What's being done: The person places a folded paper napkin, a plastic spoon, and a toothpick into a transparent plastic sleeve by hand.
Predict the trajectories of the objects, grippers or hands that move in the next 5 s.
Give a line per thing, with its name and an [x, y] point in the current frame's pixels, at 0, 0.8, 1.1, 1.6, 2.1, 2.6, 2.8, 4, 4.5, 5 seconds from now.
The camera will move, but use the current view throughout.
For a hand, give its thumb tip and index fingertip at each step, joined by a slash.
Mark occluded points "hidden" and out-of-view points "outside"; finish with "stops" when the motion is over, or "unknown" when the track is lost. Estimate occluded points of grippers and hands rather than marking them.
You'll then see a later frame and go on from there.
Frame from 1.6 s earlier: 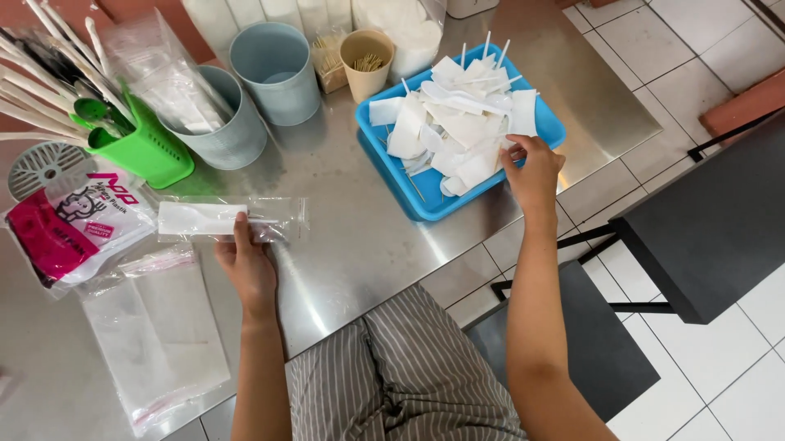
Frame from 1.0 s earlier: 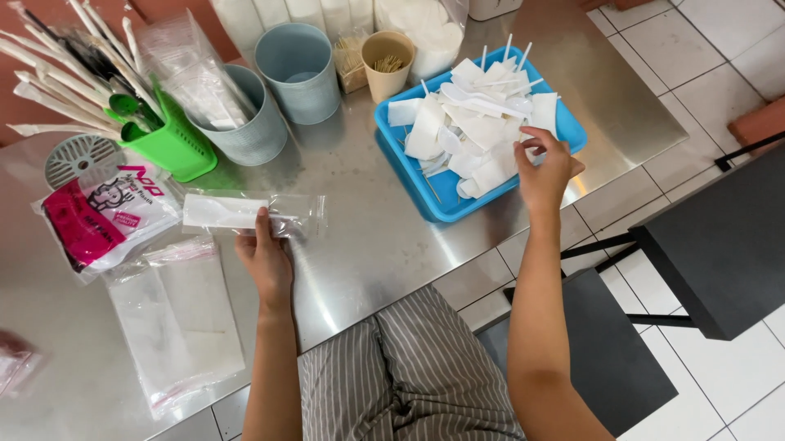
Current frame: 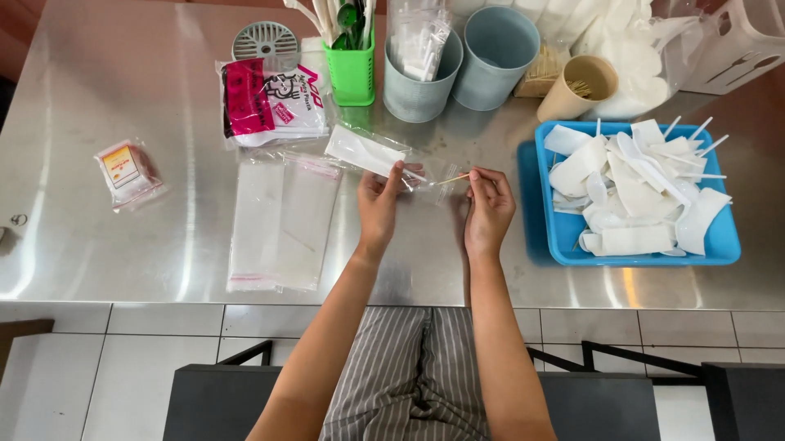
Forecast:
clear plastic sleeve with napkin and spoon: [381, 157] [384, 167] [386, 170] [385, 167] [380, 168] [379, 170] [373, 169] [374, 167] [424, 169] [486, 194]
wooden toothpick: [455, 179] [441, 177] [437, 177] [429, 173] [426, 176] [423, 176] [421, 173] [418, 171] [460, 166] [473, 170]
left hand: [398, 160]/[399, 167] [418, 155]/[404, 166] [421, 171]/[411, 167] [424, 176]/[409, 163] [416, 169]/[407, 157] [414, 171]/[404, 159] [409, 168]/[398, 156] [414, 168]/[401, 157] [394, 161]/[388, 146] [441, 196]/[441, 171]
right hand: [471, 171]/[474, 170] [458, 176]/[464, 180] [450, 180]/[455, 184] [445, 182]/[452, 188] [440, 184]/[447, 190] [433, 184]/[437, 182] [437, 183]/[439, 180] [432, 186]/[432, 180] [475, 171]/[499, 162] [475, 170]/[488, 142]

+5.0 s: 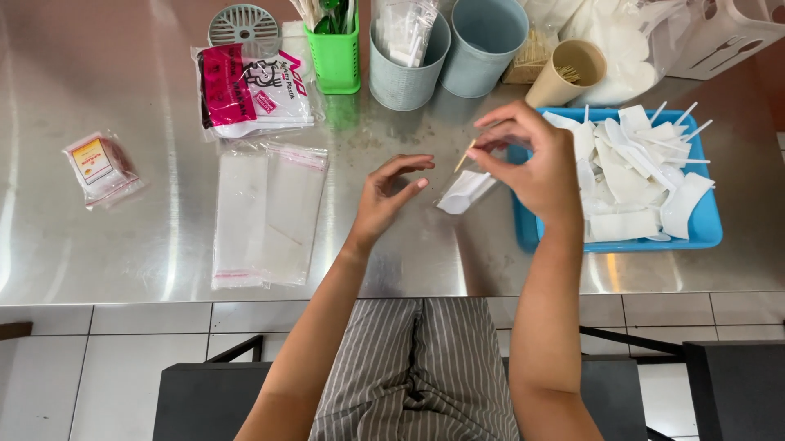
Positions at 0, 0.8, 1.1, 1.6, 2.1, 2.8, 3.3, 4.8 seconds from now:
clear plastic sleeve with napkin and spoon: [478, 180] [439, 179] [440, 177] [450, 170] [453, 162] [454, 157] stops
wooden toothpick: [465, 156] [423, 152] [424, 149] [431, 148] [436, 149] [433, 158] [432, 152] [423, 167]
left hand: [431, 183]/[431, 157] [424, 175]/[423, 167] [428, 176]/[426, 166] [431, 180]/[431, 171] [433, 183]/[433, 172] [431, 178]/[430, 176] [432, 181]/[430, 171] [433, 193]/[428, 193]
right hand: [467, 156]/[480, 126] [428, 140]/[432, 132] [430, 133]/[439, 132] [439, 125]/[446, 124] [441, 120]/[447, 117] [457, 111]/[459, 96] [437, 132]/[443, 130] [432, 143]/[435, 136]

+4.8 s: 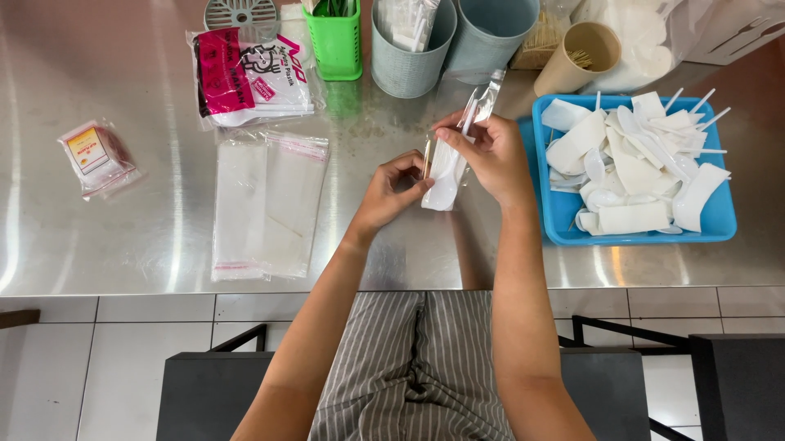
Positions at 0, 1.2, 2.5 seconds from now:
clear plastic sleeve with napkin and spoon: [459, 141] [476, 140] [467, 148]
wooden toothpick: [427, 157] [445, 146] [431, 163]
left hand: [437, 184]/[431, 184] [440, 171]/[441, 161] [438, 185]/[436, 178]
right hand: [437, 132]/[439, 125] [454, 112]/[462, 118] [437, 142]/[442, 133]

